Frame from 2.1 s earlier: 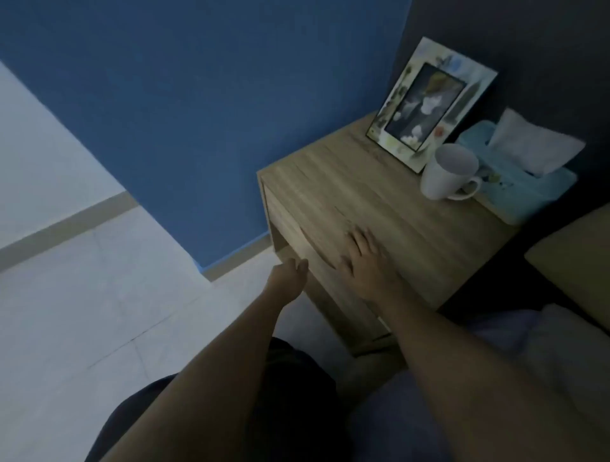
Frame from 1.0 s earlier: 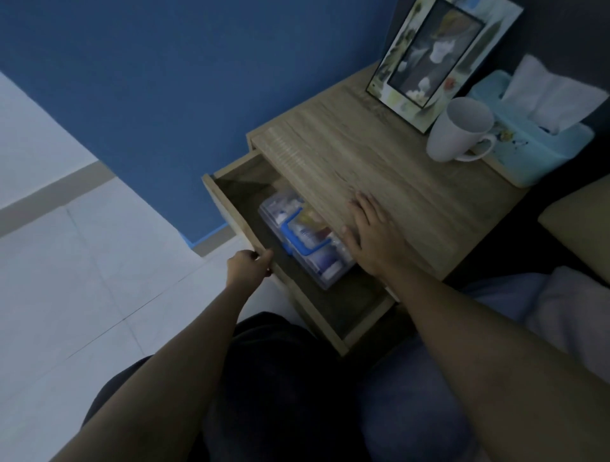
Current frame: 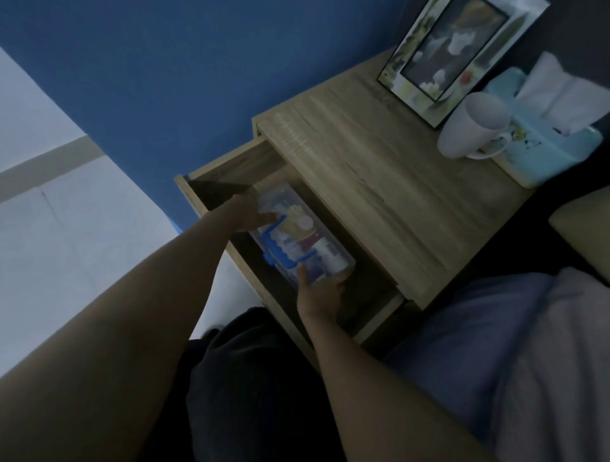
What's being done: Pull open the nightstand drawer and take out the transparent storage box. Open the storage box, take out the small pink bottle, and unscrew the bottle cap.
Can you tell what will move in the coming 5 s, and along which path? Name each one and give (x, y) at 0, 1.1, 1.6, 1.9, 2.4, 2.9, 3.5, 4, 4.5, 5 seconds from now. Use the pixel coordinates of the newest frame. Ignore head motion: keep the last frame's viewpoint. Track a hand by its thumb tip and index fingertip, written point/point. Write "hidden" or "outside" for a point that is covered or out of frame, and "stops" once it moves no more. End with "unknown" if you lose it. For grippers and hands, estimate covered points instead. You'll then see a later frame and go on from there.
transparent storage box with blue handle: (297, 238) (388, 86) (380, 86) (382, 98) (381, 95) (371, 101) (377, 104) (367, 111) (363, 116) (362, 118)
pink bottle cap: (305, 223) (351, 54) (360, 77) (364, 88) (363, 86) (363, 86) (363, 86) (363, 86) (362, 86) (365, 72)
left hand: (275, 215)/(266, 204) (290, 59)/(251, 87) (318, 85)/(294, 106) (317, 84)/(286, 95) (366, 126)/(363, 154) (314, 149)/(283, 131) (310, 136)/(285, 103) (302, 134)/(286, 102) stops
right hand: (300, 264)/(351, 260) (399, 112)/(460, 82) (402, 109)/(426, 89) (402, 117)/(432, 100) (390, 123)/(403, 94) (378, 145)/(403, 92) (458, 14)/(460, 10) (439, 27)/outside (361, 94)/(350, 75) (362, 87)/(358, 69)

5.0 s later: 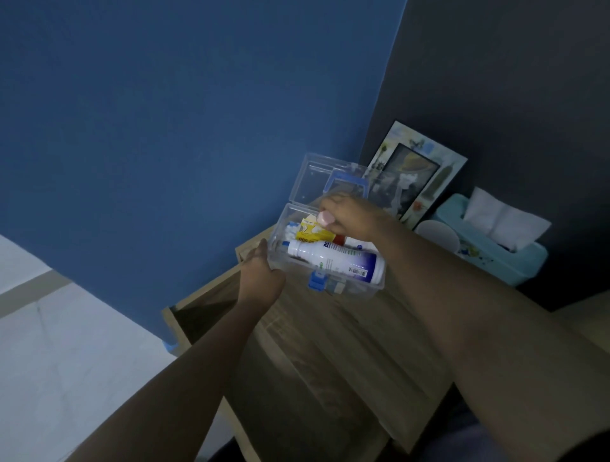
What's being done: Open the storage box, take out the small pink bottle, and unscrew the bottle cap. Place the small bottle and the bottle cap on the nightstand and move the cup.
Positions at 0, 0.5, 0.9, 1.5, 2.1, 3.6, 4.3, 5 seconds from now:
pink bottle cap: (326, 218) (360, 258) (412, 296) (448, 296) (441, 311) (425, 300) (371, 340) (378, 341)
small clear bottle: hidden (361, 261) (414, 294) (443, 297) (443, 315) (436, 311) (398, 347) (397, 346)
left hand: (275, 272)/(262, 239) (314, 248)/(318, 239) (413, 292)/(393, 274) (446, 299)/(432, 276) (437, 294)/(382, 294) (419, 289)/(408, 301) (371, 352)/(367, 321) (380, 350)/(368, 311)
right hand: (327, 225)/(323, 211) (349, 274)/(364, 224) (380, 309)/(423, 229) (418, 306)/(422, 250) (420, 314)/(425, 270) (422, 333)/(436, 303) (389, 357)/(400, 341) (389, 363)/(403, 340)

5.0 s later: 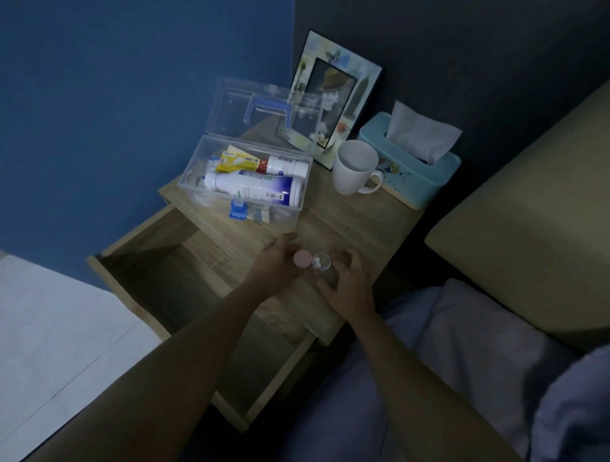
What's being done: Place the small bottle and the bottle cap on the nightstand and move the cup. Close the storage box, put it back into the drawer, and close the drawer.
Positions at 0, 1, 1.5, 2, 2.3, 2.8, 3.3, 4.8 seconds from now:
pink bottle cap: (302, 258) (313, 252) stops
small clear bottle: (322, 261) (333, 253) stops
white mug: (355, 167) (355, 167) (355, 167) (354, 167) (351, 167) (340, 205) (337, 212) (320, 202)
left hand: (304, 265)/(294, 234) (307, 259)/(304, 227) (297, 262)/(290, 235) (297, 262)/(290, 235) (297, 262)/(290, 235) (297, 262)/(290, 235) (298, 264)/(291, 235) (206, 170)/(187, 157)
right hand: (315, 276)/(330, 256) (324, 266)/(342, 250) (383, 199)/(382, 200) (384, 167)/(366, 176) (382, 165)/(370, 167) (371, 208)/(360, 208) (369, 215)/(358, 217) (297, 91)/(324, 73)

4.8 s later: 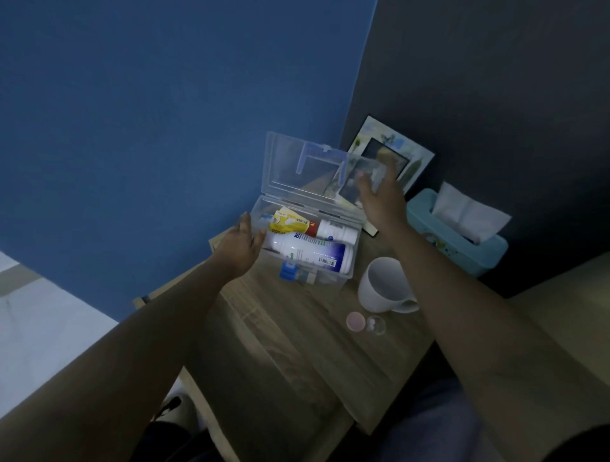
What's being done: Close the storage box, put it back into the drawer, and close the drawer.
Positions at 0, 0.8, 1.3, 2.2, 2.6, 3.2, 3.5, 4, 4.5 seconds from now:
left hand: (262, 229)/(244, 214) (245, 201)/(266, 222) (260, 220)/(254, 219) (276, 280)/(288, 278) (284, 264)/(290, 273) (287, 260)/(288, 271) (287, 263)/(289, 270) (284, 271)/(284, 279) (241, 244)/(239, 247)
right hand: (360, 170)/(384, 155) (328, 260)/(331, 232) (293, 267)/(300, 221) (307, 249)/(302, 222) (302, 253)/(303, 222) (296, 256)/(302, 223) stops

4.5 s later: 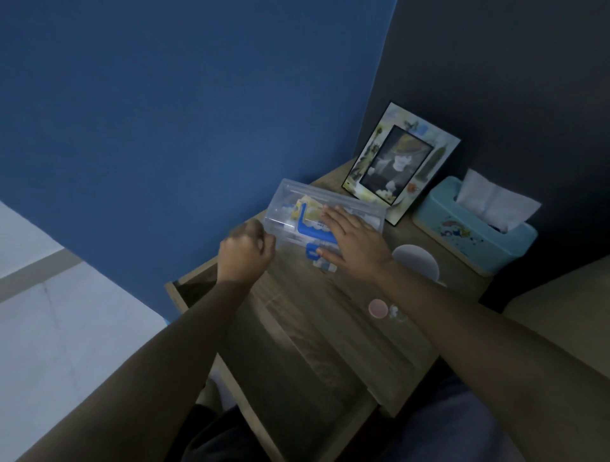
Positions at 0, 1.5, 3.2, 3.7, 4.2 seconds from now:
transparent storage box with blue handle: (322, 224) (321, 222) (259, 339) stops
left hand: (265, 232)/(262, 235) (286, 208)/(274, 211) (227, 317)/(221, 298) unknown
right hand: (318, 245)/(324, 211) (338, 199)/(376, 193) (272, 365)/(324, 350) (277, 360)/(321, 346) (272, 357)/(317, 348)

